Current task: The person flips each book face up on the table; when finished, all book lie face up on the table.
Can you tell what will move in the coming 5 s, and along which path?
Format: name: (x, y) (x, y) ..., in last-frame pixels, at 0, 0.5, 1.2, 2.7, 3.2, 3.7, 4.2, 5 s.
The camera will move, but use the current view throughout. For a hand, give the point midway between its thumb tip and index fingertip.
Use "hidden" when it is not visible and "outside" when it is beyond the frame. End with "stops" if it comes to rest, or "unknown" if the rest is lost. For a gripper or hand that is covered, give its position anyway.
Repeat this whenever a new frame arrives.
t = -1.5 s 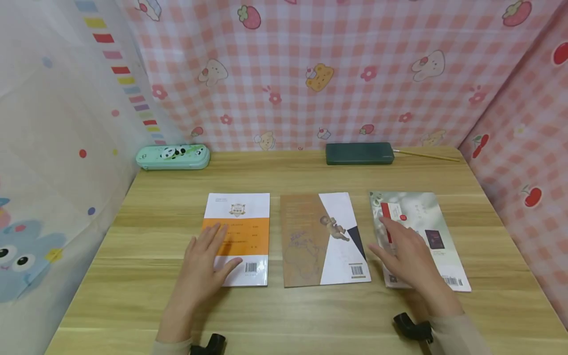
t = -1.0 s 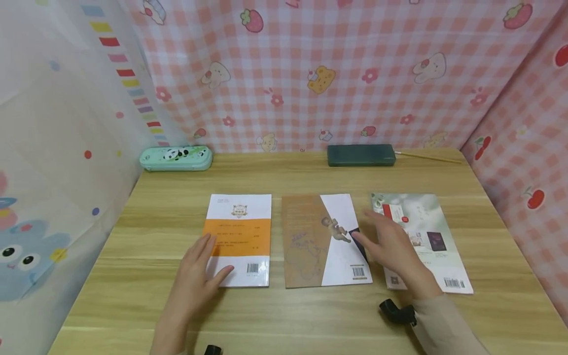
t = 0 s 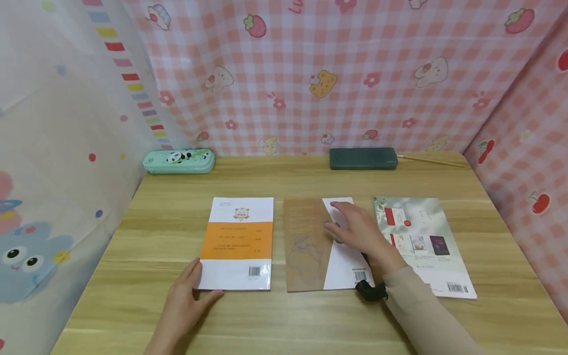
orange and white illustrated book: (238, 242) (238, 242) (238, 242) (236, 241) (235, 241) (224, 227) (221, 228) (218, 235)
left hand: (214, 271) (211, 274) (209, 273) (208, 274) (212, 276) (200, 271) (204, 271) (197, 266)
right hand: (324, 213) (308, 209) (291, 198) (268, 201) (266, 200) (255, 179) (251, 172) (243, 184)

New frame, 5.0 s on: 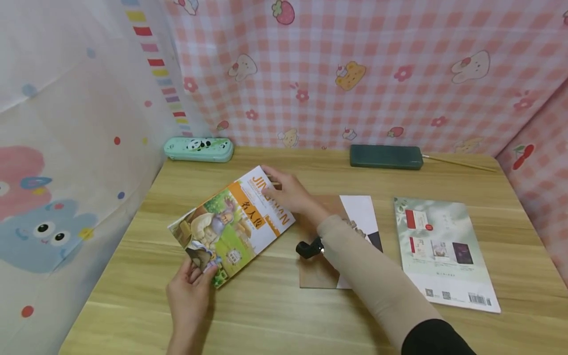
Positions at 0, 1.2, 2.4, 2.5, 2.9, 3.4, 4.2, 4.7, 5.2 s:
orange and white illustrated book: (234, 226) (238, 232) (239, 234) (239, 233) (241, 234) (245, 236) stops
left hand: (213, 255) (204, 254) (202, 222) (204, 223) (207, 229) (209, 241) (223, 251) (224, 251) (228, 247)
right hand: (261, 177) (256, 194) (275, 215) (275, 215) (277, 214) (281, 203) (280, 202) (278, 200) (279, 197)

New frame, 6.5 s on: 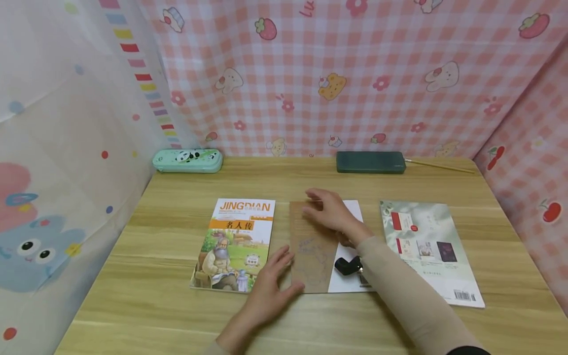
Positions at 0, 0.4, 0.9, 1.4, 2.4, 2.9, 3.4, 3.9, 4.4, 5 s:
brown and white da Vinci book: (330, 245) (330, 245) (330, 242) (330, 242) (331, 241) (331, 239) (330, 232) (329, 220) (330, 217) (331, 228)
right hand: (302, 198) (315, 198) (335, 199) (348, 202) (358, 201) (358, 199) (357, 194) (358, 176) (360, 167) (350, 170)

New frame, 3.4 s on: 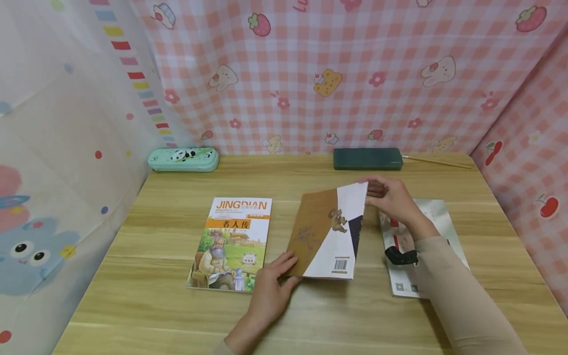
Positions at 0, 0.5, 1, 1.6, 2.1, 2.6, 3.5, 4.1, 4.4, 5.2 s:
brown and white da Vinci book: (327, 230) (326, 218) (326, 216) (327, 226) (323, 228) (319, 232) (319, 240) (321, 239) (322, 240) (322, 231)
left hand: (298, 262) (291, 255) (294, 255) (302, 263) (288, 248) (266, 236) (270, 236) (280, 229) (285, 227) (293, 236)
right hand: (354, 191) (355, 174) (356, 164) (346, 167) (331, 168) (322, 175) (323, 188) (342, 203) (348, 223) (354, 203)

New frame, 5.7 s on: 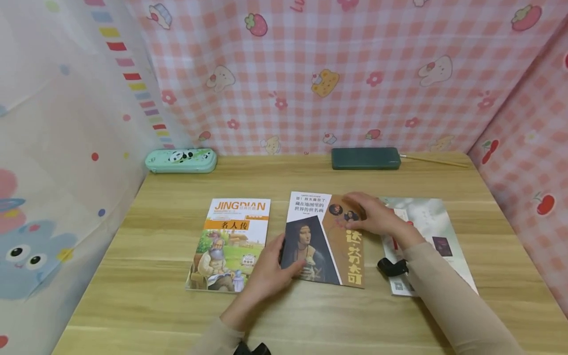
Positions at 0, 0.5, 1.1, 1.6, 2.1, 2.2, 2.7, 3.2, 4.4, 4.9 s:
left hand: (294, 241) (296, 249) (317, 248) (335, 243) (352, 246) (355, 246) (369, 248) (381, 253) (394, 274) (389, 269)
right hand: (340, 210) (337, 213) (349, 202) (368, 196) (383, 198) (386, 198) (395, 198) (407, 201) (429, 206) (438, 208)

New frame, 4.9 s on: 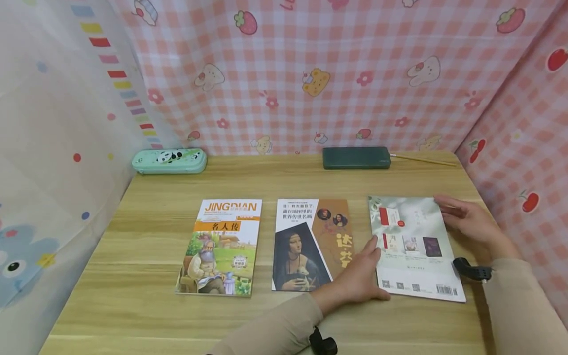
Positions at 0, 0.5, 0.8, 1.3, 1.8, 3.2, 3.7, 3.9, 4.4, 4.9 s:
white magazine with pale green back: (412, 246) (414, 245) (417, 243) (420, 237) (415, 222) (403, 214) (395, 233) (392, 235) stops
left hand: (380, 268) (379, 267) (381, 268) (378, 268) (366, 246) (363, 240) (362, 251) (358, 247) (353, 239) (346, 217)
right hand: (428, 207) (430, 209) (430, 209) (437, 200) (439, 191) (436, 170) (404, 187) (400, 190) (407, 195) (431, 219)

